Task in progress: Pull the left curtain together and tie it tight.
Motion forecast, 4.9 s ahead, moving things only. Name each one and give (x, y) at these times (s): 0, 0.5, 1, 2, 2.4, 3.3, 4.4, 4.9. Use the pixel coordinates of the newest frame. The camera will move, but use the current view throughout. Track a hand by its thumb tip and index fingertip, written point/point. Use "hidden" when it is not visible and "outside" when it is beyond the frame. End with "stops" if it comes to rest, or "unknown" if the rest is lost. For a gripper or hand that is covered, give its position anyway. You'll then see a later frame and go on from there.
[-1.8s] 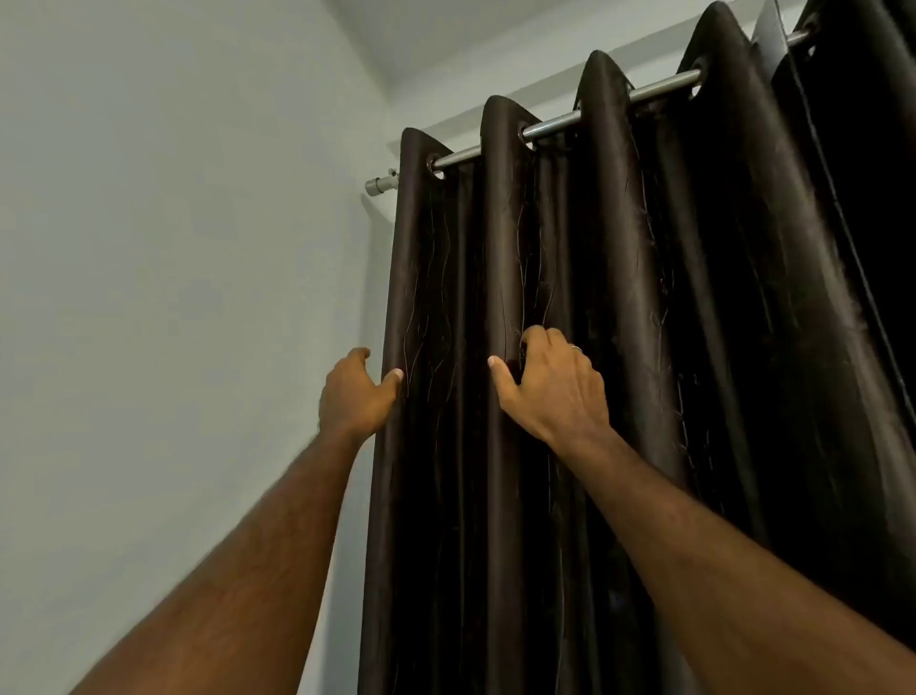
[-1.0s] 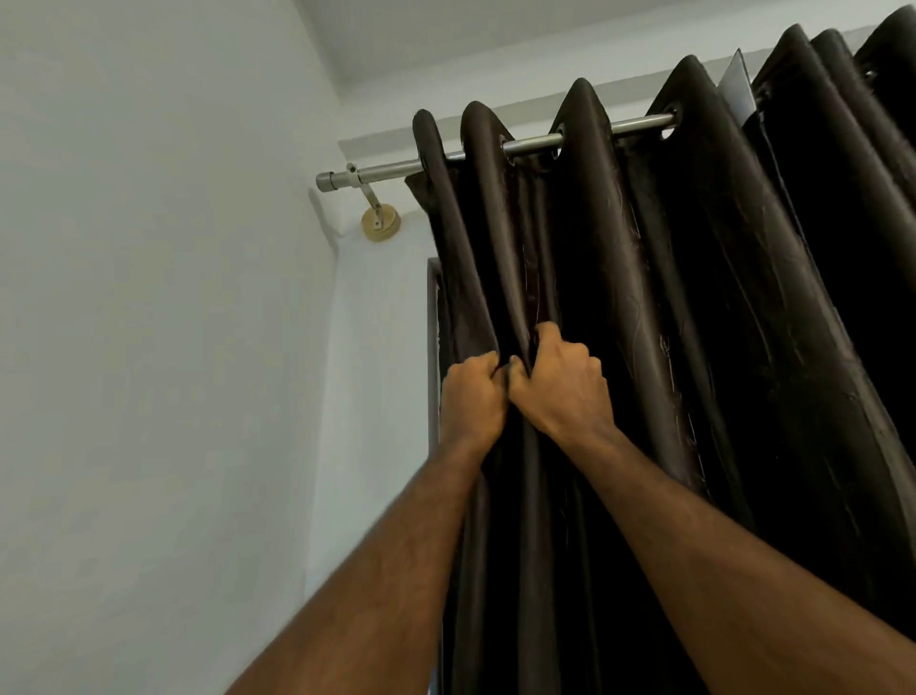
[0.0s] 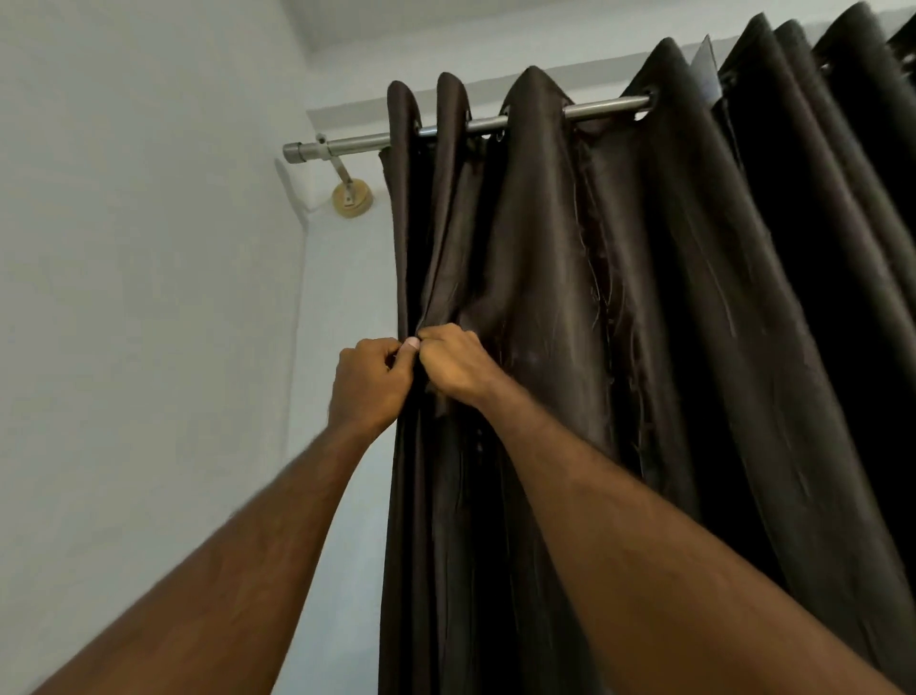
dark brown eyelet curtain: (587, 380) (600, 376) (508, 360) (521, 377) (447, 404) (499, 642) outside outside
left hand: (413, 336)/(408, 378) (470, 368)/(462, 383) (392, 371)/(396, 395) (470, 384)/(461, 402) (424, 377)/(429, 391) (500, 656)/(479, 664) outside outside
right hand: (419, 341)/(408, 358) (593, 323)/(622, 301) (402, 329)/(398, 341) (590, 342)/(596, 337) (427, 329)/(430, 345) outside/(547, 673) outside outside

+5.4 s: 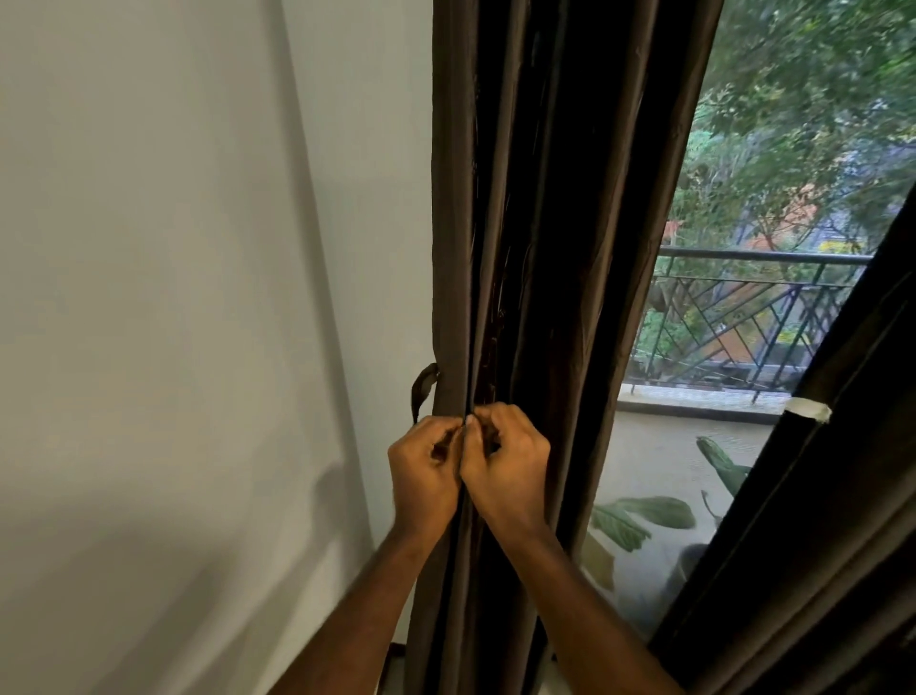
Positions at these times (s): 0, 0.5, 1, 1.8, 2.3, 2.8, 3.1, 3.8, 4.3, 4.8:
dark brown eyelet curtain: (544, 315) (543, 307) (538, 303) (544, 310) (525, 316) (523, 306) (523, 306) (516, 310) (506, 314) (502, 312)
left hand: (463, 429)/(471, 429) (490, 391)/(489, 392) (466, 388)/(476, 387) (480, 401)/(489, 396) (480, 397)/(480, 407) (478, 396)/(477, 416) (476, 402)/(478, 418) (488, 414)/(484, 422) (460, 414)/(467, 429) (458, 407)/(458, 427)
right hand: (473, 417)/(470, 419) (480, 413)/(476, 424) (554, 400)/(553, 393) (502, 410)/(503, 413) (481, 441)/(468, 414) (607, 410)/(601, 411) (541, 428)/(539, 438) (486, 446)/(469, 430) (539, 421)/(552, 401) (498, 448)/(492, 451)

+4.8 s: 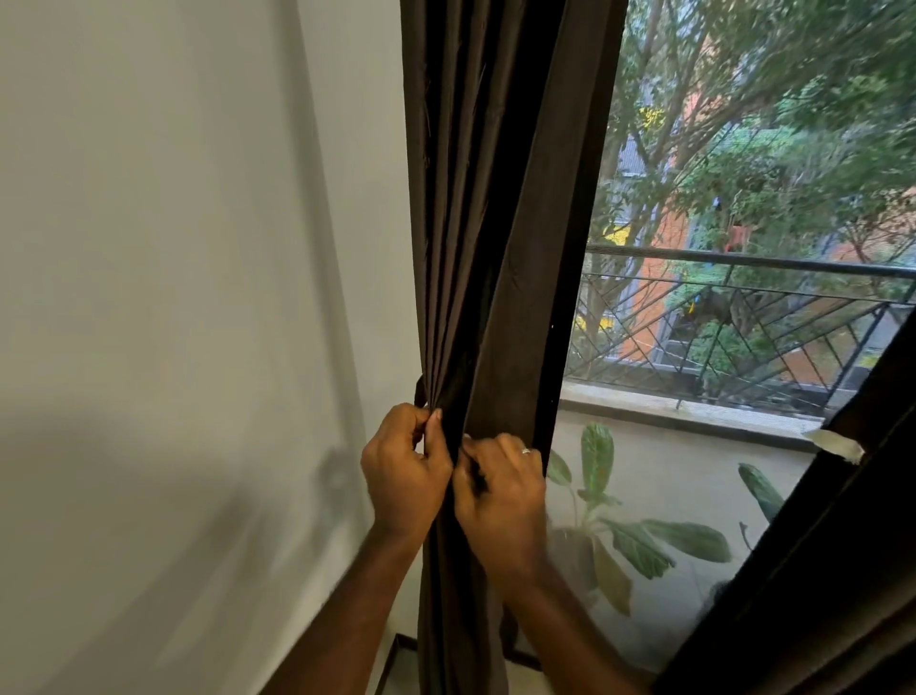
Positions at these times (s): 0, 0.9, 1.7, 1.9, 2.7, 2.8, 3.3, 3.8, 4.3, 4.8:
dark brown eyelet curtain: (487, 315) (482, 311) (473, 314) (473, 316) (440, 319) (439, 317) (432, 316) (453, 311) (444, 308) (440, 305)
left hand: (432, 409)/(433, 430) (422, 418)/(424, 430) (439, 424)/(445, 432) (436, 424)/(441, 437) (386, 416)/(391, 416) (384, 412)/(387, 414) (382, 406)/(383, 417) (415, 419)/(421, 431) (409, 418)/(408, 435) (384, 411)/(384, 425)
right hand: (471, 455)/(466, 458) (518, 427)/(538, 404) (458, 450)/(453, 443) (455, 451)/(451, 448) (480, 430)/(491, 408) (479, 426)/(505, 399) (480, 419)/(482, 415) (435, 441)/(428, 425) (435, 457)/(417, 440) (482, 416)/(487, 425)

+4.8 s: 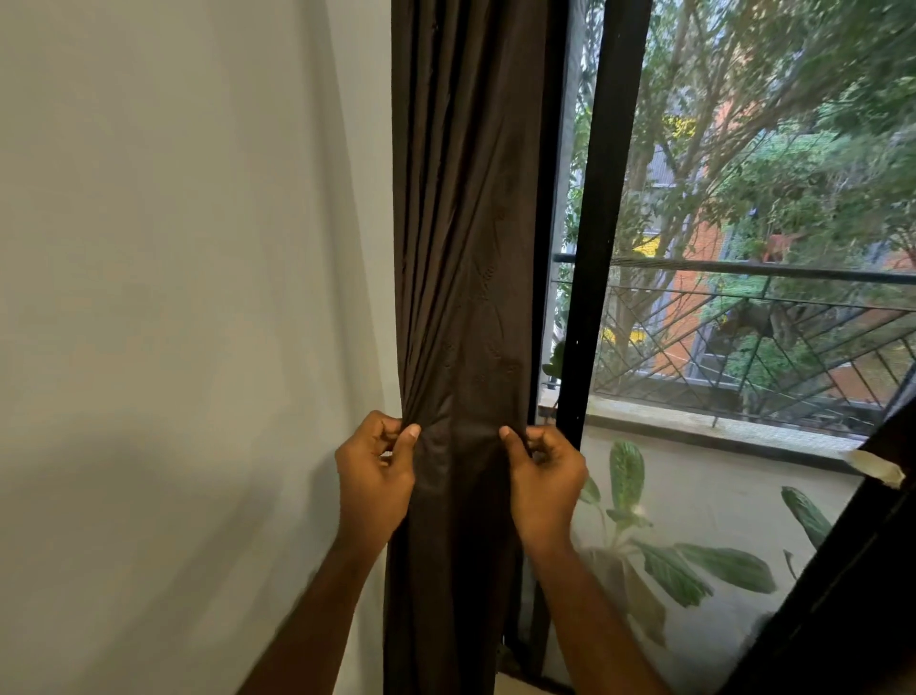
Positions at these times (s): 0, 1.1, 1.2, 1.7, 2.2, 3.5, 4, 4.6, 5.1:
dark brown eyelet curtain: (464, 322) (445, 302) (441, 300) (499, 303) (512, 299) (499, 311) (486, 320) (510, 336) (494, 335)
left hand: (409, 426)/(408, 440) (428, 439)/(419, 456) (420, 433)/(414, 446) (460, 427)/(475, 438) (471, 453)/(482, 439) (481, 431)/(479, 441) (461, 432)/(469, 449) (493, 460)/(501, 475) (475, 451)/(485, 466)
right hand: (505, 433)/(510, 441) (471, 411)/(471, 396) (488, 403)/(483, 411) (455, 463)/(462, 438) (498, 476)/(472, 461) (485, 443)/(462, 461) (482, 483)/(461, 476) (508, 450)/(498, 443) (504, 469)/(488, 450)

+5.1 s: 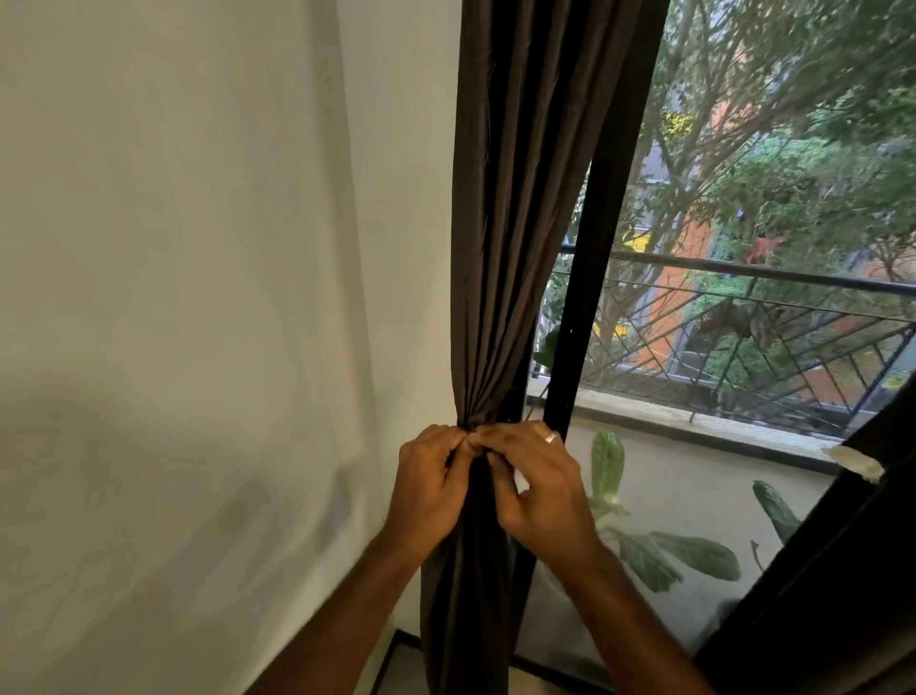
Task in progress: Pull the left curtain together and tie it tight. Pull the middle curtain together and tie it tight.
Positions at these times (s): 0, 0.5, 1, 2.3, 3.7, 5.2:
dark brown eyelet curtain: (497, 315) (489, 325) (500, 320) (496, 319) outside outside
left hand: (468, 434)/(477, 449) (483, 432)/(468, 451) (504, 427)/(495, 445) (474, 406)/(486, 407) outside/(899, 28) outside
right hand: (497, 453)/(482, 433) (490, 439)/(480, 437) (491, 446)/(497, 444) (510, 417)/(517, 436) outside unknown

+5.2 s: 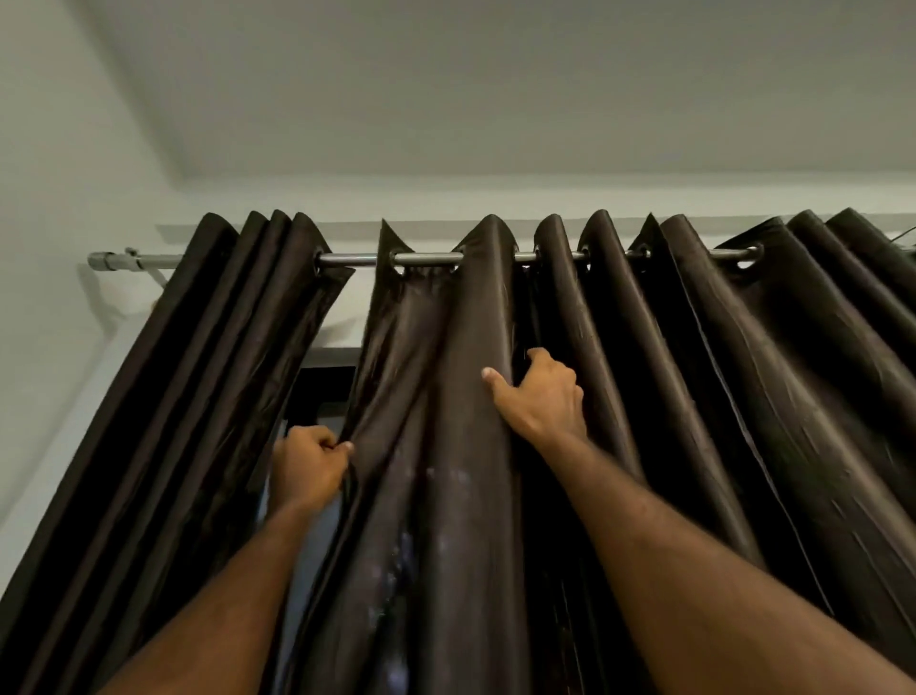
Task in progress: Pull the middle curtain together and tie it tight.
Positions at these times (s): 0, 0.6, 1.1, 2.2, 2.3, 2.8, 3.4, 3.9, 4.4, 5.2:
dark brown eyelet curtain: (479, 459) (516, 445) (564, 468) (577, 475) (576, 471) (496, 488) (532, 508) (483, 519) outside outside
left hand: (340, 447)/(330, 466) (381, 402)/(393, 411) (428, 418)/(424, 420) (459, 429)/(448, 437) (453, 426)/(443, 435) (439, 397)/(423, 423) (466, 437)/(456, 441) (449, 461)/(440, 449) outside outside
right hand: (486, 365)/(528, 356) (381, 374)/(379, 385) (527, 341)/(553, 322) (556, 346)/(589, 327) (577, 362)/(613, 348) (429, 365)/(438, 377) (515, 411)/(534, 365) (468, 437)/(469, 452) outside/(484, 681) outside

